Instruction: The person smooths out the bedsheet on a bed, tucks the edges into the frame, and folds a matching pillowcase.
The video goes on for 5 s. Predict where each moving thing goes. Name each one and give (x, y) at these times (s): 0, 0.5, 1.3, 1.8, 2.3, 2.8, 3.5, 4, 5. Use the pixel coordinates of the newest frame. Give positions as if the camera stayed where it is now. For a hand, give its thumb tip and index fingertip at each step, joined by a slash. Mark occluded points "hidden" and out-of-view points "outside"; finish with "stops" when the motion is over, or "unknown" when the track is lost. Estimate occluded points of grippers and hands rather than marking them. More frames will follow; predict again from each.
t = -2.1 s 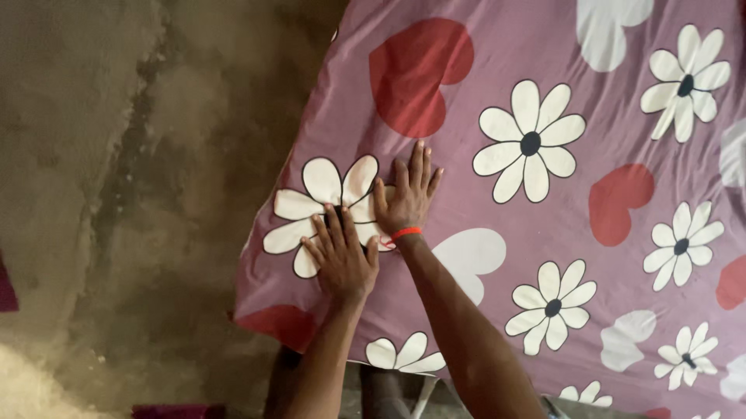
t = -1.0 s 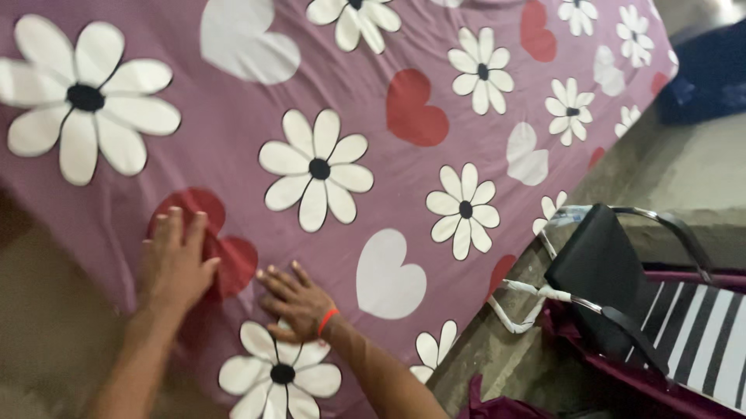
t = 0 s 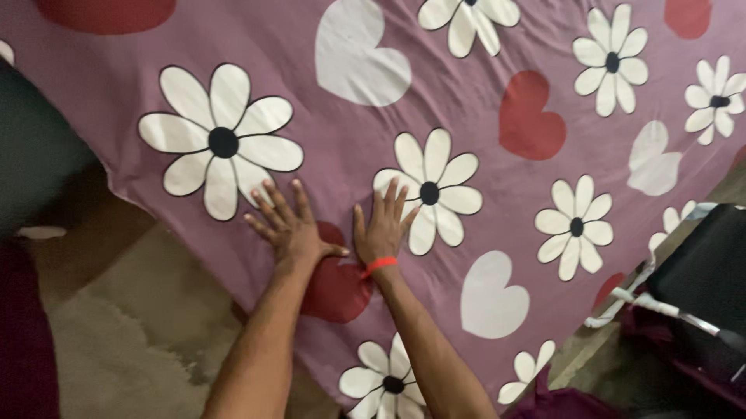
purple bedsheet with flowers and hearts: (408, 151) (374, 172) (394, 110) (366, 124) (375, 123) (398, 181) (434, 204) (443, 207) (426, 175)
left hand: (347, 249)/(291, 177) (314, 240)/(318, 210) (309, 282)/(318, 276) (233, 267)/(254, 258) (256, 284)/(258, 279) (344, 276)/(349, 268) (417, 331)/(426, 313) (400, 325)/(406, 325) (323, 361)/(328, 356)
right hand: (359, 208)/(380, 191) (319, 249)/(342, 222) (319, 297)/(326, 295) (351, 320)/(355, 313) (413, 355)/(422, 361) (453, 384)/(450, 391) (498, 412)/outside outside outside

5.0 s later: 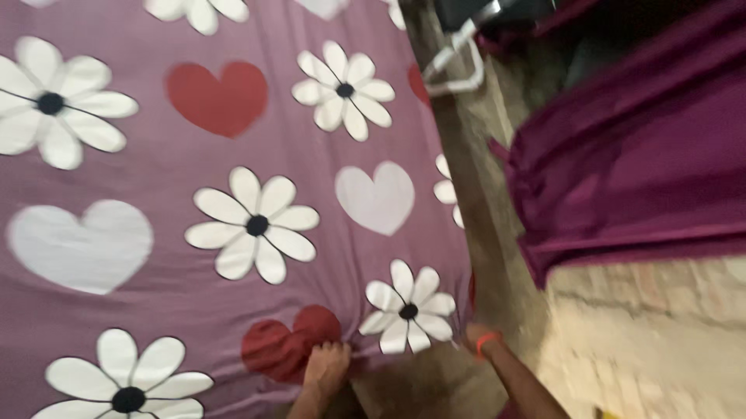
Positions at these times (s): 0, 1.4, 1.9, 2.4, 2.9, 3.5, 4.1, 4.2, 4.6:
purple bedsheet with flowers and hearts: (233, 198) (4, 202) outside outside outside outside outside (6, 241) (28, 236)
left hand: (342, 360)/(342, 353) (4, 306)/outside outside outside outside outside outside outside outside
right hand: (447, 330)/(456, 334) outside outside outside outside (69, 227)/(72, 216) (157, 207)/(178, 201) (163, 196)/(188, 193) (231, 182)/(249, 187)

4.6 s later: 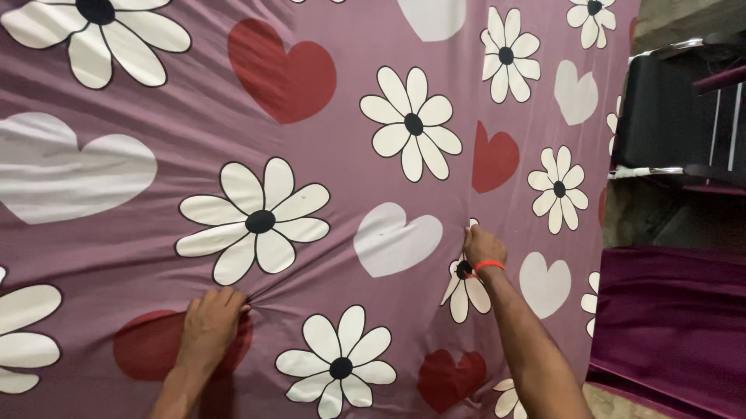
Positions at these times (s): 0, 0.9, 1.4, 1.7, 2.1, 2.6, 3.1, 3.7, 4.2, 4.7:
purple bedsheet with flowers and hearts: (321, 204) (320, 210) (256, 164) (181, 160) (28, 151) outside (79, 149) (52, 146) (124, 156) (176, 181)
left hand: (248, 309)/(242, 302) (254, 341)/(252, 331) (69, 297)/(59, 297) outside outside outside outside outside outside (60, 344)/(47, 333)
right hand: (465, 228)/(469, 235) (461, 254)/(467, 259) (195, 265)/(208, 256) (138, 276)/(173, 268) outside/(7, 250) outside outside outside (10, 242)/(11, 189) (115, 346)/(115, 340)

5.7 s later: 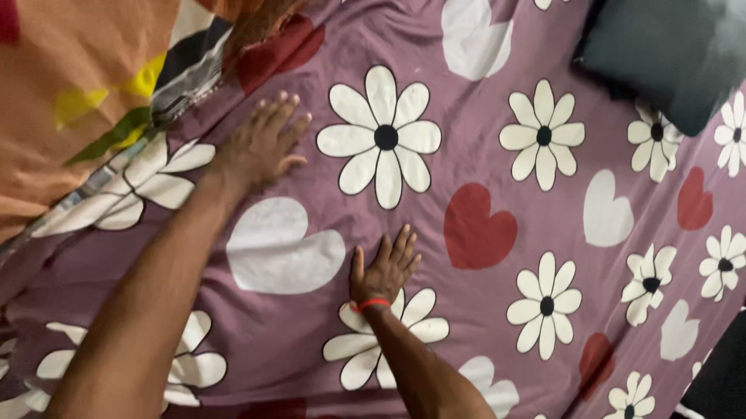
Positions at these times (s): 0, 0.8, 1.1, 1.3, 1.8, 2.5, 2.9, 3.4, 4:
purple bedsheet with flowers and hearts: (443, 227) (488, 159) (501, 126) (495, 132) (506, 132) (492, 133) (493, 119) (510, 82) (517, 85)
left hand: (301, 162)/(302, 112) (345, 58)/(323, 20) (369, 29)/(336, 6) (360, 5)/(334, 5) (333, 107)/(314, 62) (315, 138)/(299, 96) stops
right hand: (358, 248)/(385, 234) (354, 251)/(384, 237) (355, 251)/(387, 238) (354, 253)/(385, 243) (351, 255)/(381, 246) (353, 259)/(382, 245) (444, 20)/(475, 27) outside (327, 22)/(332, 1)

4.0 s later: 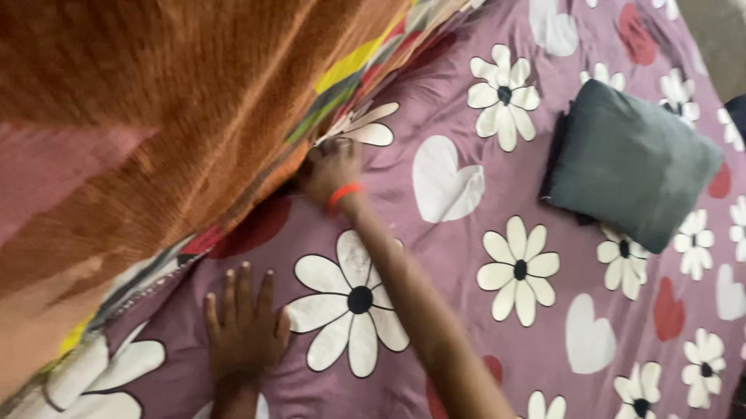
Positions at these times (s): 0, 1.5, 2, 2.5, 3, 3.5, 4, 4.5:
purple bedsheet with flowers and hearts: (490, 250) (496, 268) (490, 282) (479, 289) (459, 322) (408, 374) outside outside
left hand: (284, 308)/(266, 272) (285, 310)/(268, 273) (276, 312)/(267, 273) (274, 308)/(269, 270) (277, 308)/(270, 268) (283, 299)/(274, 267) (231, 400)/(226, 363) outside
right hand: (298, 176)/(304, 153) (364, 126)/(382, 115) (297, 211)/(309, 195) (317, 206)/(348, 185) (263, 246)/(282, 210) (289, 300)/(310, 268) (251, 408)/(271, 368) outside

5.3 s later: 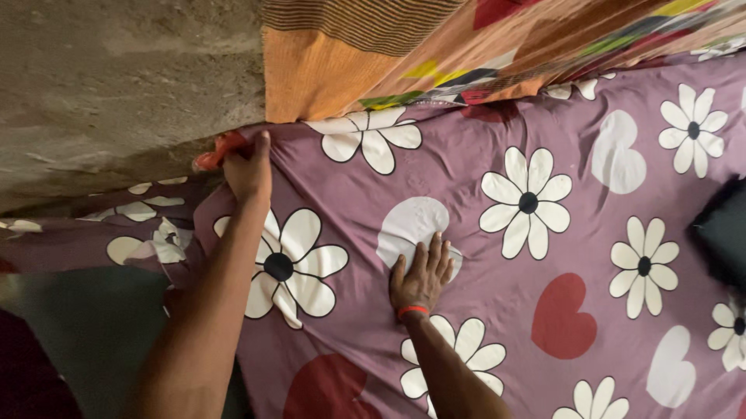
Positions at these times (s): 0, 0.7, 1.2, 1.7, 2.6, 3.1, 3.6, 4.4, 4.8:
purple bedsheet with flowers and hearts: (490, 250) (508, 245) (505, 247) (505, 247) (514, 241) (513, 243) (479, 251) (452, 346) (448, 418)
left hand: (262, 134)/(253, 149) (256, 130)/(257, 139) (230, 168)/(211, 158) (376, 164)/(373, 117) (406, 159)/(375, 118) (407, 169)/(398, 133) (278, 232)/(231, 207) (305, 341)/(296, 310) (267, 388)/(273, 380)
right hand: (401, 258)/(420, 243) (401, 257)/(422, 242) (401, 256)/(422, 241) (401, 257)/(421, 241) (402, 260)/(423, 244) (402, 257)/(423, 242) (403, 257)/(424, 241) (399, 264)/(420, 246) (277, 415)/(304, 374)

